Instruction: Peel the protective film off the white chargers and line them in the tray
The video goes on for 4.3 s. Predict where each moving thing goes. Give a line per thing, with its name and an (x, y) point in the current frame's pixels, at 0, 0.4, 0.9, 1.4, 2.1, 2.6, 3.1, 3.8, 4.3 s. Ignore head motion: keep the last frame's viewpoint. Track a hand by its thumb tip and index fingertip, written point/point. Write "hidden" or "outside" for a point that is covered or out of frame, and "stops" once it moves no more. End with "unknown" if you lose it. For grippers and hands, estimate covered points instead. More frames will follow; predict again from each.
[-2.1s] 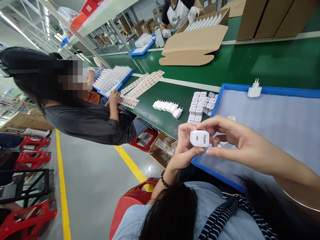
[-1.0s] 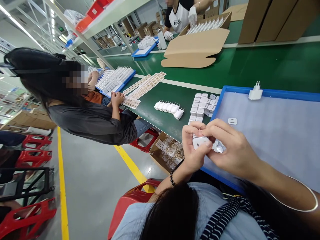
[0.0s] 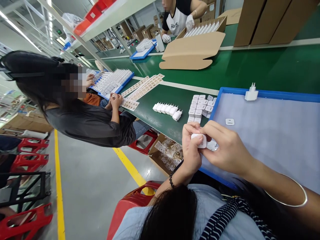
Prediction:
white charger: hidden hidden (210, 136) hidden (267, 93) stops
white charger: (177, 115) (177, 115) (177, 115) (177, 115) (177, 115) (177, 115) (181, 118) (200, 132) (208, 137)
white square cover plate: (230, 121) (230, 121) (230, 121) (230, 121) (230, 121) (229, 118) (232, 118) (209, 131) (217, 134)
left hand: (203, 136)/(196, 137) (202, 144)/(198, 136) (208, 144)/(196, 137) (210, 143)/(198, 121) (184, 126)/(179, 119) (177, 122)/(176, 113) (178, 121)/(183, 116) (197, 146)/(202, 132) (204, 151)/(208, 133)
right hand: (204, 141)/(202, 143) (205, 142)/(207, 143) (202, 144)/(204, 144) (210, 121)/(217, 113) (261, 97)/(268, 95) (227, 123)/(228, 120) (222, 120)/(226, 121) (205, 138)/(207, 141) (205, 138)/(212, 144)

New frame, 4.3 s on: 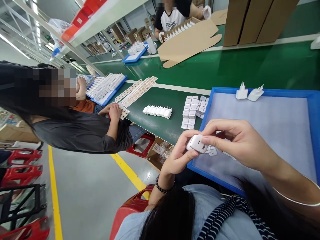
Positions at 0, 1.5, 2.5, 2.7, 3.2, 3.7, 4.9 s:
white charger: (194, 145) (190, 148) (179, 142) (176, 143) (176, 143) (178, 148) (200, 154)
white square cover plate: (199, 143) (198, 148) (182, 141) (179, 142) (177, 142) (180, 148) (202, 156)
left hand: (196, 155)/(200, 136) (203, 161)/(193, 138) (196, 150)/(185, 136) (195, 151)/(187, 140) (191, 153)/(195, 151) (196, 156)/(185, 146) (206, 160)/(184, 153)
right hand: (196, 143)/(203, 148) (196, 142)/(204, 145) (190, 152)/(183, 136) (192, 150)/(184, 135) (190, 150)/(185, 138) (194, 154)/(187, 132) (200, 144)/(184, 146)

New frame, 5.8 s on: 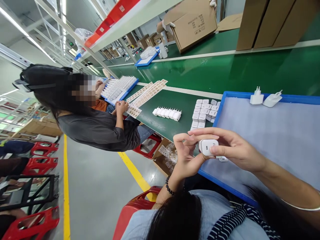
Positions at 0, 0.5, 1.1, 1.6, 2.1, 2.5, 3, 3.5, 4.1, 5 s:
white charger: hidden (192, 137) (210, 130) (218, 119) (305, 102) (290, 100) stops
white charger: (178, 116) (178, 116) (178, 116) (178, 116) (178, 116) (178, 116) (185, 115) (187, 122) (208, 134) (207, 143)
white square cover plate: hidden hidden hidden (232, 138) (232, 138) (232, 138) (228, 141) (231, 126) (225, 128) (212, 146)
left hand: (216, 158)/(193, 144) (189, 137)/(185, 132) (197, 137)/(193, 130) (207, 139)/(197, 119) (178, 124)/(173, 115) (179, 123)/(176, 112) (180, 120)/(186, 114) (188, 127)/(184, 121) (208, 144)/(205, 135) (210, 157)/(210, 138)
right hand: (205, 150)/(194, 133) (199, 153)/(190, 130) (198, 139)/(201, 131) (217, 111)/(223, 117) (303, 97)/(310, 95) (273, 107)/(279, 107) (223, 138)/(225, 136) (228, 129)/(229, 126) (222, 128)/(225, 129) (212, 146)/(222, 148)

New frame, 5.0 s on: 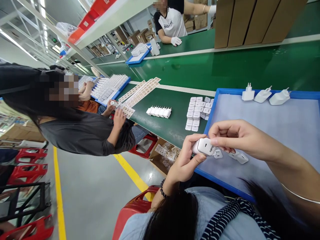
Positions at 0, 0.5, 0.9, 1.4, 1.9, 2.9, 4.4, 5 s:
white charger: (199, 147) (195, 147) (196, 149) (195, 150) (195, 151) (201, 154) (202, 154) (203, 151)
white square cover plate: (206, 146) (204, 147) (205, 149) (205, 150) (204, 150) (210, 155) (209, 157) (206, 152)
left hand: (204, 157)/(204, 137) (205, 158)/(203, 138) (206, 159)/(204, 138) (206, 162)/(203, 140) (207, 162)/(204, 141) (214, 171)/(203, 144) (215, 170)/(208, 152) (209, 164)/(200, 147)
right hand: (205, 146)/(216, 147) (201, 146)/(213, 148) (202, 147)/(213, 149) (203, 145)/(214, 150) (202, 145)/(212, 149) (206, 156)/(218, 153) (203, 150)/(218, 152) (202, 145)/(214, 145)

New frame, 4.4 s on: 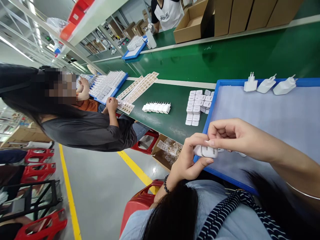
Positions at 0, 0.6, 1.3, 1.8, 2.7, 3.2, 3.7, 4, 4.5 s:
white charger: (201, 150) (201, 147) (196, 145) (198, 152) (193, 155) (199, 149) (198, 150) (198, 151) (197, 153)
white square cover plate: (209, 151) (205, 147) (196, 145) (199, 152) (193, 154) (199, 149) (199, 150) (198, 151) (197, 153)
left hand: (215, 164)/(208, 147) (209, 159)/(200, 141) (204, 159)/(194, 138) (208, 164)/(195, 144) (198, 152)/(188, 147) (201, 158)/(194, 143) (196, 147)/(193, 145) (195, 149)/(193, 144) (200, 147)/(192, 146)
right hand: (202, 144)/(218, 147) (201, 140)/(214, 139) (204, 153)/(195, 140) (204, 158)/(189, 148) (202, 157)/(191, 156) (205, 155)/(198, 151) (205, 156)/(198, 152) (204, 156)/(197, 152) (203, 156)/(195, 154)

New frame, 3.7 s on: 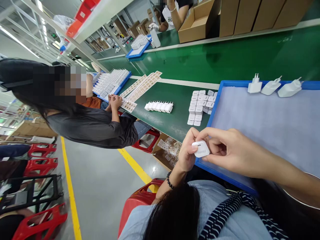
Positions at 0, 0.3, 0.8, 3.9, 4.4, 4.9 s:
white charger: (201, 149) (201, 150) (200, 151) (311, 83) stops
white charger: (170, 107) (170, 107) (170, 107) (170, 107) (174, 107) (203, 119)
white square cover plate: hidden hidden hidden hidden (230, 106) (210, 116)
left hand: (199, 146)/(195, 144) (197, 148)/(194, 143) (202, 146)/(194, 145) (168, 116)/(166, 106) (170, 113)/(177, 107) (201, 131)/(198, 121)

